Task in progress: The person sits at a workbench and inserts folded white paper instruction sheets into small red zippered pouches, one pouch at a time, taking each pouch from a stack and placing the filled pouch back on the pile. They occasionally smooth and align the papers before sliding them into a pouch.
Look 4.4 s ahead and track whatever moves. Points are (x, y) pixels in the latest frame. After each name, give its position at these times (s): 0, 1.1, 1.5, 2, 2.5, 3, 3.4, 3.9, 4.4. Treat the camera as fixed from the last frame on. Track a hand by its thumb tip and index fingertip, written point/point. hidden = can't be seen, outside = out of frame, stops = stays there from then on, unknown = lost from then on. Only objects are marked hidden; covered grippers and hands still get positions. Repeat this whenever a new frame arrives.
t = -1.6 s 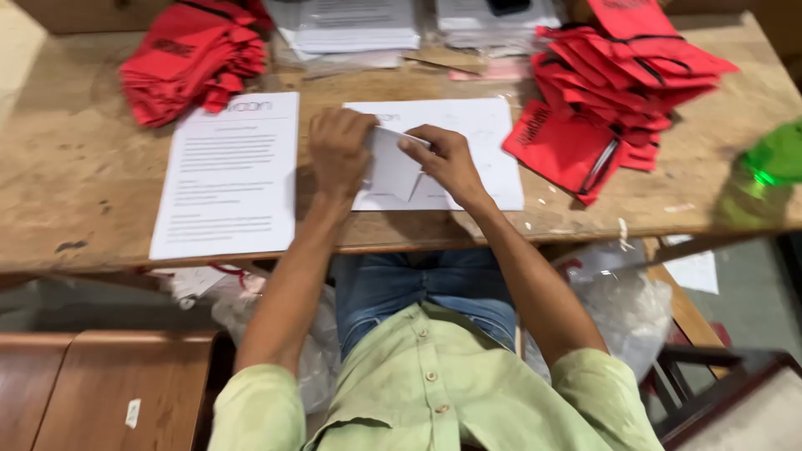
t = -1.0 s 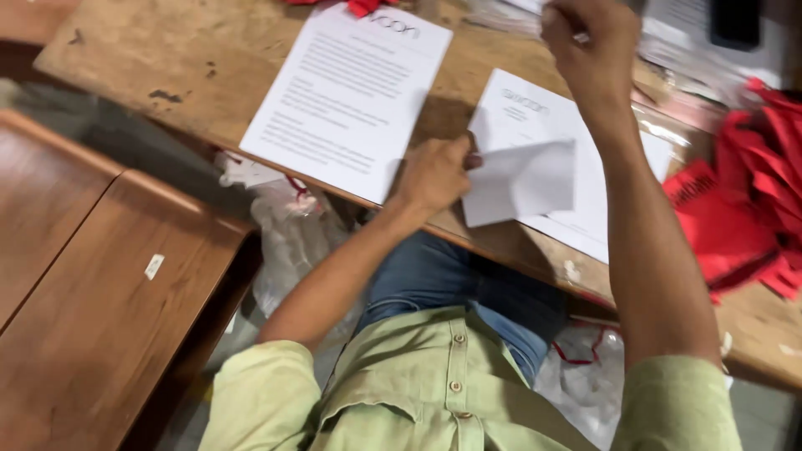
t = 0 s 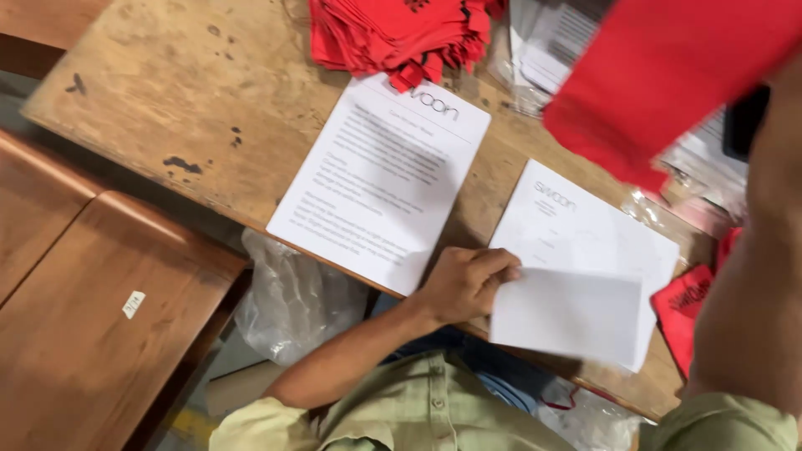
folded white paper: (566, 313) outside (792, 418) outside outside outside outside outside outside
red zippered HARDWARE pouch: hidden (542, 281) (603, 314) (639, 334) (672, 355) (651, 390) (668, 328) (597, 284) (602, 289)
left hand: (500, 272)/(512, 270) (592, 279)/(592, 237) (630, 295)/(636, 286) (650, 314)/(681, 317) (676, 345)/(701, 330) (644, 339)/(679, 345) (614, 355)/(615, 348) (592, 289)/(580, 279) (598, 285)/(588, 280)

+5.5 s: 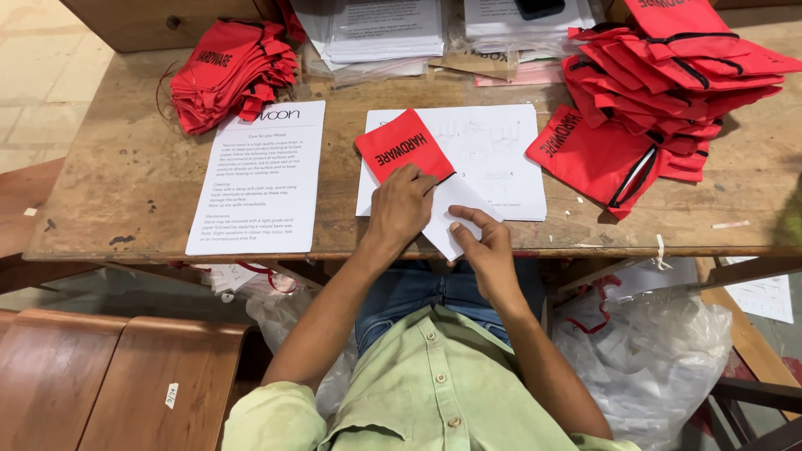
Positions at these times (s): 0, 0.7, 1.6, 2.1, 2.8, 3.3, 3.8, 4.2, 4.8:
folded white paper: (457, 215) (439, 211) (453, 223) (431, 220) (440, 206) hidden hidden hidden hidden
red zippered HARDWARE pouch: (405, 153) (403, 165) (425, 161) (418, 151) (410, 174) (403, 174) (421, 199) (515, 189) (637, 116)
left hand: (432, 189)/(433, 182) (422, 226)/(401, 184) (447, 218)/(451, 197) (439, 203)/(442, 180) (444, 210)/(446, 190) (444, 216)/(450, 194) (443, 218)/(430, 176) (451, 236)/(449, 201) (373, 244)/(373, 226)
right hand: (450, 227)/(446, 211) (458, 222)/(455, 205) (478, 228)/(470, 216) (481, 239)/(502, 210) (466, 222)/(466, 212) (460, 212)/(463, 207) (454, 210)/(448, 191) (537, 220)/(535, 202) (542, 238)/(539, 227)

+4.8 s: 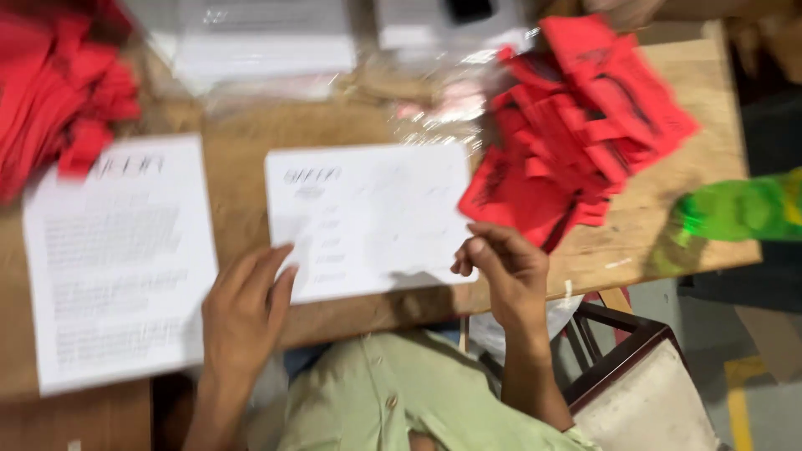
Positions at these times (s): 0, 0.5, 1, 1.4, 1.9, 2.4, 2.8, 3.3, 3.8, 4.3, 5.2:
wood care instruction sheet: (122, 261) (122, 261) (122, 261) (122, 261) (122, 261) (122, 261) (122, 261) (145, 263) (150, 260) (149, 263) (347, 260)
assembly diagram instruction sheet: (372, 220) (372, 220) (372, 220) (372, 220) (372, 220) (372, 220) (372, 220) (320, 273) (331, 261) (355, 219) (347, 209)
left hand: (289, 273)/(284, 249) (232, 342)/(177, 306) (188, 375)/(182, 329) (173, 348)/(172, 335) (206, 358)/(174, 328) outside (190, 376)/(180, 327) (182, 368)/(156, 335) (188, 350)/(156, 351) (202, 339)/(209, 329) (301, 344)/(311, 327)
right hand: (490, 245)/(484, 226) (340, 398)/(304, 335) (297, 318)/(270, 278) (293, 320)/(274, 287) (299, 303)/(289, 291) (300, 306)/(295, 300) (304, 284)/(311, 287) (305, 285)/(313, 290) (315, 274)/(325, 278) (380, 250)/(370, 246) (418, 277)/(410, 273)

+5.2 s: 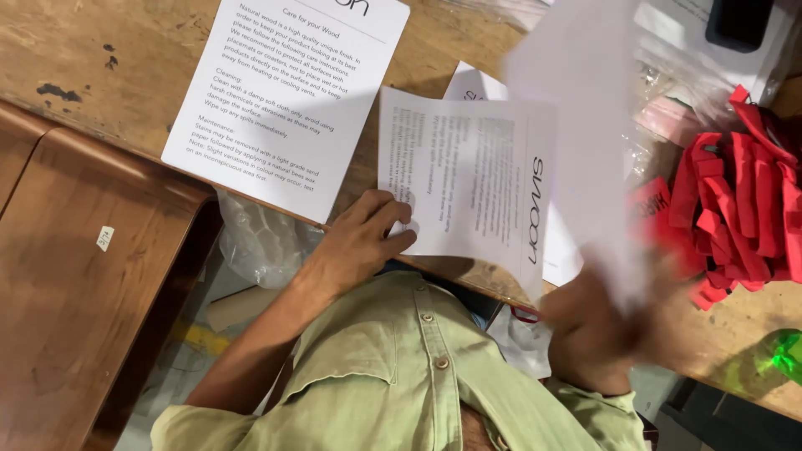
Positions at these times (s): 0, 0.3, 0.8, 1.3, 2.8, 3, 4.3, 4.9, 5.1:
wood care instruction sheet: (466, 188) (385, 140) (370, 135) hidden hidden hidden hidden hidden hidden
assembly diagram instruction sheet: (586, 138) (470, 177) (483, 168) (475, 171) (499, 121) (513, 108) (523, 104) (506, 133) (511, 128)
left hand: (392, 241)/(409, 232) (390, 236)/(406, 215) (367, 223)/(391, 210) (358, 199)/(373, 182) (395, 107)/(377, 99) (390, 106)/(366, 79) (397, 106)/(387, 95) (413, 117)/(424, 106) (415, 116)/(421, 95)
right hand: (613, 246)/(618, 239) (406, 269)/(392, 238) (381, 247)/(383, 183) (403, 235)/(386, 191) (600, 136)/(612, 112) (603, 135)/(611, 113) (572, 138)/(589, 115) (604, 165)/(637, 150) (598, 172)/(630, 151)

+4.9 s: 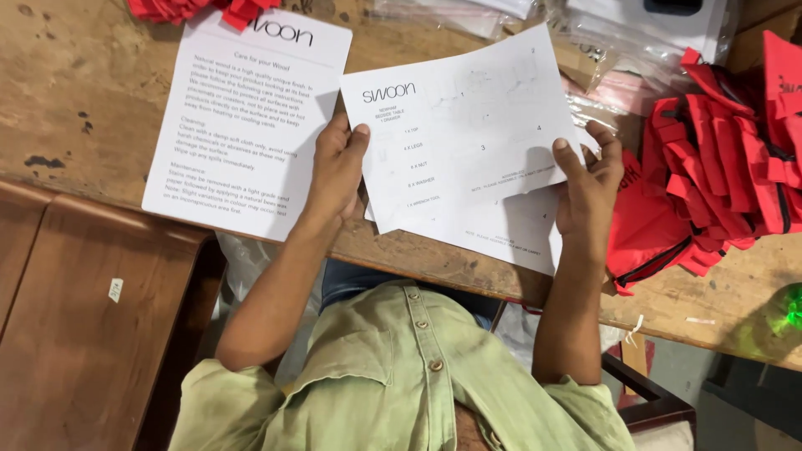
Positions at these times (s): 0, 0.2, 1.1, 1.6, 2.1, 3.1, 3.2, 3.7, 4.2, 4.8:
assembly diagram instruction sheet: (461, 128) (464, 123) (406, 149) (400, 153) (410, 172) (436, 175) (442, 176) (432, 128) (419, 128) (405, 128)
left hand: (368, 128)/(378, 115) (369, 126)/(373, 105) (353, 134)/(376, 142) (351, 135)/(374, 142) (370, 158)/(368, 96) (381, 154)/(431, 115) (393, 137)/(436, 90) (433, 257)/(431, 194) (436, 247)/(432, 204) (414, 224)/(413, 199)
right hand: (562, 143)/(593, 124) (557, 151)/(586, 126) (427, 213)/(404, 193) (411, 233)/(394, 200) (412, 150)/(438, 98) (495, 216)/(504, 171) (483, 185)/(474, 169) (484, 139)/(480, 133) (464, 174)/(461, 131) (460, 173)/(429, 144)

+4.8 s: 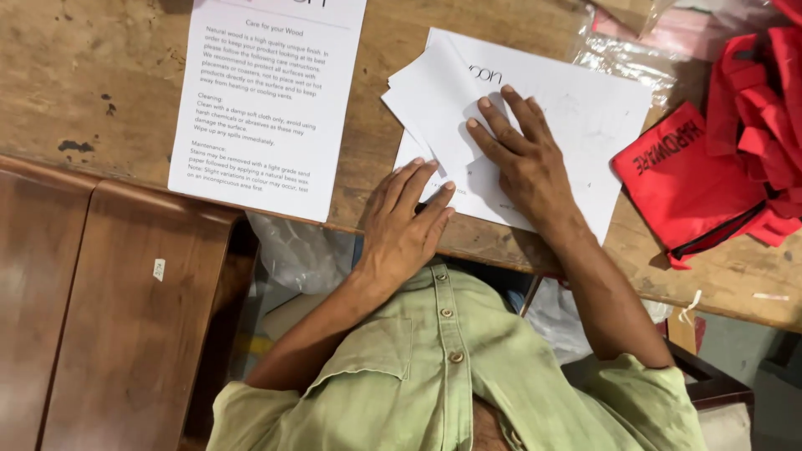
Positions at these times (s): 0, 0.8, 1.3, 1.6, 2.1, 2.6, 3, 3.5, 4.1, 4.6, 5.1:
assembly diagram instruction sheet: (441, 110) (442, 111) (449, 107) (447, 116) (450, 112) (439, 149) (448, 133) (482, 81) (466, 90) (475, 90) (445, 106)
red zippered HARDWARE pouch: outside outside outside outside outside outside outside outside outside outside (301, 78)
left hand: (451, 214)/(450, 188) (455, 211)/(463, 178) (481, 189)/(468, 181) (476, 170)/(508, 136) (475, 166)/(520, 133) (421, 104)/(456, 61) (419, 85)/(453, 38) outside outside outside outside
right hand: (503, 155)/(469, 126) (501, 159)/(468, 141) (516, 148)/(501, 108) (557, 149)/(545, 106) (533, 176)/(529, 149) (518, 176)/(518, 144) (478, 139)/(507, 142) (502, 100)/(497, 114) (481, 106)/(484, 122) (492, 111)/(502, 97) (478, 135)/(465, 111)

